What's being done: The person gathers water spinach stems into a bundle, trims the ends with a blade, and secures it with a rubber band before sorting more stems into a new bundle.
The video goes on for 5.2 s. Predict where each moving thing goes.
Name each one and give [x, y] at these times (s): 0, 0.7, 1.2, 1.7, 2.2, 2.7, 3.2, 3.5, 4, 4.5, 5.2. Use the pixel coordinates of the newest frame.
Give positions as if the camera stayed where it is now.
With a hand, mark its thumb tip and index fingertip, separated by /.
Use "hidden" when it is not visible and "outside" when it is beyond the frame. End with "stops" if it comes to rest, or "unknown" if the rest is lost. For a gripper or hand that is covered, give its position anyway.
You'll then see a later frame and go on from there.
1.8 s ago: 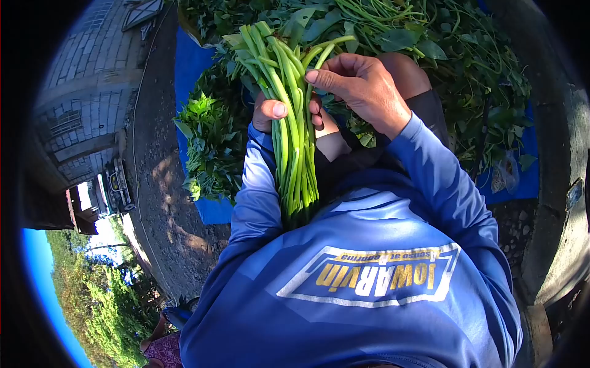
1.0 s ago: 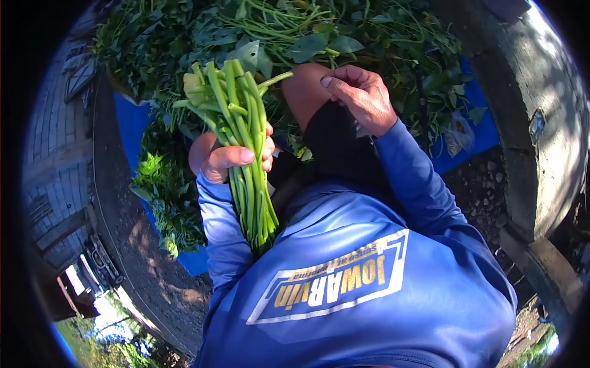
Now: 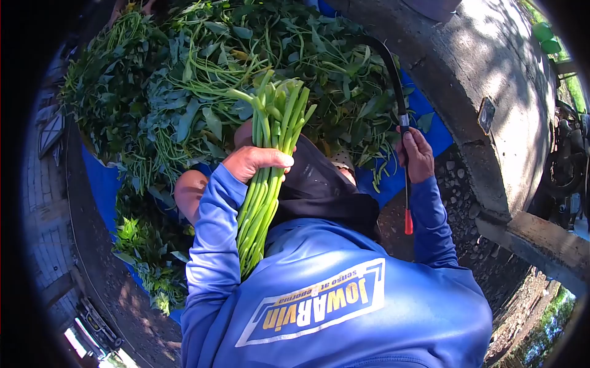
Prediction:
thick bundle of water spinach: [267, 170] [267, 192] [226, 191] [207, 205] [207, 219] [205, 242] [217, 227] [229, 207] [245, 197] [254, 209] [165, 293]
curved blade with red-tipped handle: [403, 118] [364, 153] [375, 140] [334, 141] [334, 141] [355, 136] [362, 134] [364, 130] [355, 145] [355, 114] [361, 137]
left hand: [287, 155]/[293, 154] [295, 168]/[291, 162] [245, 168]/[252, 144] [217, 183]/[226, 153] [225, 200]/[212, 165] [206, 250]/[219, 221] [212, 236]/[227, 202] [226, 216]/[243, 186] [243, 207]/[267, 179] [238, 237]/[275, 208] [99, 318]/[82, 283]
right hand: [407, 133]/[399, 127] [375, 169]/[373, 144] [380, 150]/[381, 140] [252, 154]/[241, 103] [179, 150]/[178, 111] [180, 142]/[168, 148] [365, 147]/[374, 147] [369, 147]/[372, 139] [371, 157]/[355, 142] [354, 120]/[353, 113] [414, 153]/[416, 149]

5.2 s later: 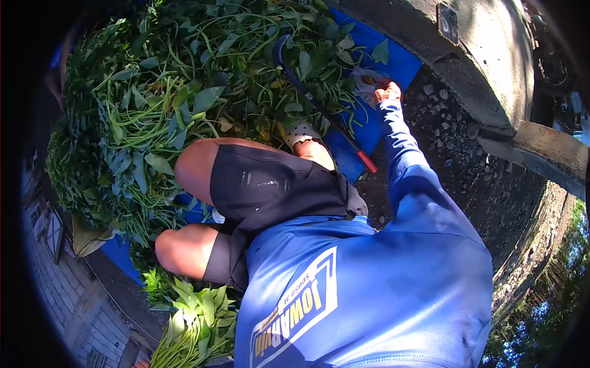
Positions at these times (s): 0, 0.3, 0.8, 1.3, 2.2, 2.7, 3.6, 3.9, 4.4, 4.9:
thick bundle of water spinach: [187, 336] [198, 354] [225, 250] [223, 260] [217, 263] [215, 269] [219, 256] [223, 254] [248, 238] [208, 240]
green rubber band: hidden hidden [368, 61] [228, 198] hidden hidden [196, 231] [198, 219] [218, 184] [206, 276]
left hand: outside/[127, 359] [179, 355]/[161, 332] [233, 238]/[233, 232] [236, 253]/[230, 239] [232, 253]/[229, 226] [232, 254]/[226, 239] [175, 206]/[200, 207] [195, 212]/[195, 223] [215, 196]/[208, 206] [243, 250]/[230, 250]
right hand: [379, 91]/[380, 87] [366, 74]/[366, 69] [368, 64]/[367, 55] [211, 198]/[205, 181] [189, 241]/[184, 204] [193, 260]/[182, 235] [209, 249]/[190, 215] [215, 248]/[207, 208] [262, 175]/[236, 162] [206, 301]/[181, 307]

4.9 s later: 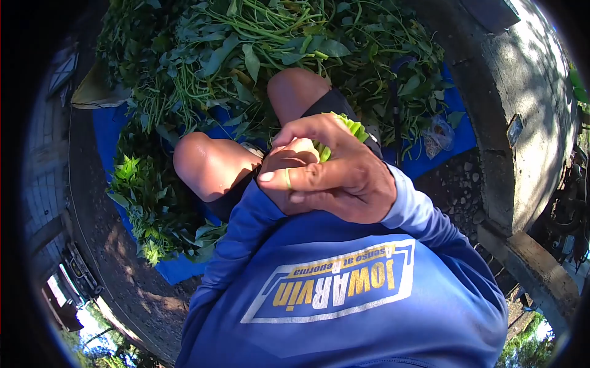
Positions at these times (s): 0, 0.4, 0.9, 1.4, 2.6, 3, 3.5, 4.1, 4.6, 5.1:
thick bundle of water spinach: [334, 143] [299, 177] [289, 187] [291, 194] [210, 191] [69, 250] hidden [90, 250] [222, 192] [230, 181]
green rubber band: [288, 178] [310, 165] [306, 171] [316, 159] [183, 172] [63, 210] hidden [54, 252] [205, 171] [216, 156]
left hand: [325, 181]/[308, 173] [280, 141]/[289, 154] [299, 201]/[303, 148] [316, 188]/[307, 166] [225, 186]/[205, 149] unknown
right hand: [300, 198]/[272, 184] [362, 137]/[333, 154] [322, 134]/[301, 143] [341, 131]/[334, 119] [140, 168]/[144, 136] [161, 89]/[162, 71] unknown

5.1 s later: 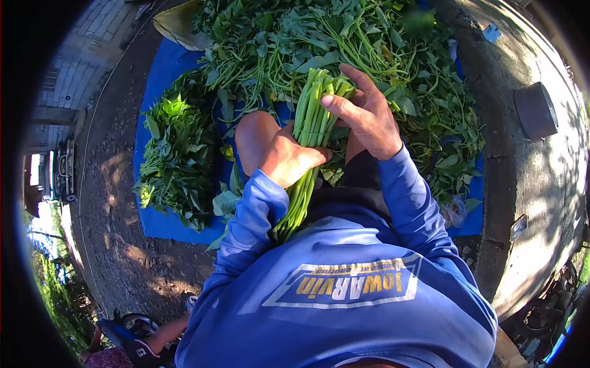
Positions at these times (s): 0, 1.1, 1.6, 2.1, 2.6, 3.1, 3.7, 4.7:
thick bundle of water spinach: [304, 161] [294, 165] [262, 170] [240, 172] [137, 245] [115, 144] [168, 111] [168, 111]
green rubber band: [313, 133] [305, 127] [262, 133] [236, 146] [97, 263] hidden hidden hidden
left hand: [325, 150]/[328, 130] [315, 154]/[304, 122] [285, 169]/[281, 138] [258, 181]/[254, 139] [108, 242]/[108, 243] [82, 182]/[93, 183] [242, 143]/[239, 145] [291, 30]/[288, 30]
right hand: [334, 95]/[341, 71] [299, 77]/[310, 46] [286, 56]/[276, 30] [371, 25]/[367, 21] [426, 143]/[424, 142] [432, 159]/[433, 153] [456, 170]/[456, 168] [372, 66]/[374, 63]

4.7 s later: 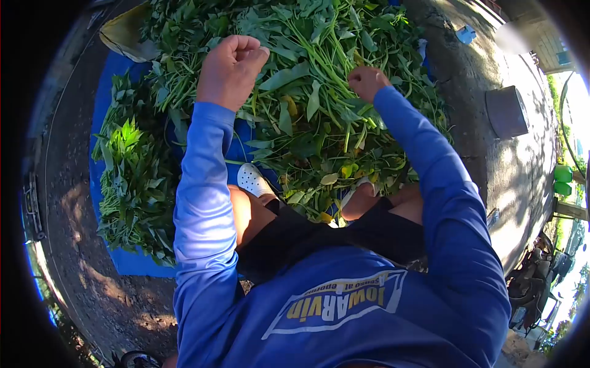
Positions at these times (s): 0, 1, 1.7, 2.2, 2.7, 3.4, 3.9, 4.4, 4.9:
small bunch of water spinach stems: [336, 69] [305, 30] [255, 56] [268, 66] [225, 60] [234, 59] [271, 68] [299, 100] [290, 97]
single water spinach stem: hidden hidden hidden hidden hidden [407, 2] [377, 25] hidden hidden
left hand: [265, 49]/[259, 48] [308, 41]/[309, 57] [246, 35]/[262, 42] [261, 39]/[284, 47] [226, 34]/[243, 37] [233, 44]/[240, 55] [272, 59]/[277, 70] [299, 96]/[307, 105] [298, 83]/[300, 95]
right hand: [350, 82]/[351, 77] [342, 97]/[342, 84] [312, 175]/[302, 155] [311, 164]/[303, 146] [406, 96]/[407, 84] [415, 2]/outside [389, 61]/[386, 40] [307, 105]/[309, 104] [326, 119]/[325, 105]

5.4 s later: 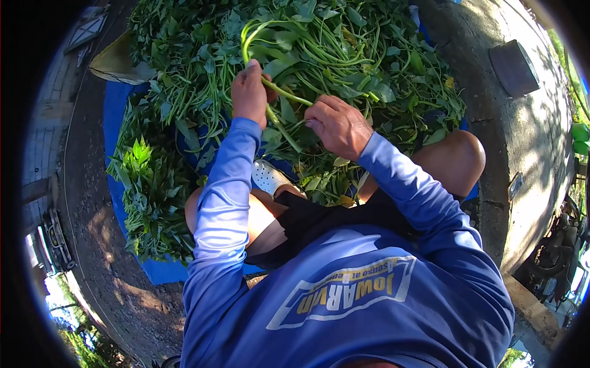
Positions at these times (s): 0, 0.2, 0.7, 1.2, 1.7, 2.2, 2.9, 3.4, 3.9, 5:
small bunch of water spinach stems: [256, 78] [205, 79] [185, 82] [176, 87] [186, 99] [180, 102] [208, 60] [291, 101] [283, 112] [291, 110]
single water spinach stem: hidden hidden hidden hidden [323, 54] [336, 24] [349, 16] hidden hidden hidden
left hand: [251, 61]/[263, 73] [193, 54]/[205, 65] [167, 54]/[185, 67] [156, 58]/[177, 70] [169, 55]/[183, 79] [172, 57]/[178, 72] [213, 37]/[227, 60] [275, 89]/[299, 99] [279, 98]/[296, 111] [289, 91]/[292, 113]
right hand: [314, 119]/[314, 113] [400, 95]/[404, 84] [326, 86]/[340, 40] [321, 56]/[332, 14] [319, 64]/[322, 60] [330, 22]/[331, 27] [356, 41]/[357, 34] [308, 111]/[309, 101] [331, 104]/[327, 96] [314, 110]/[313, 100]

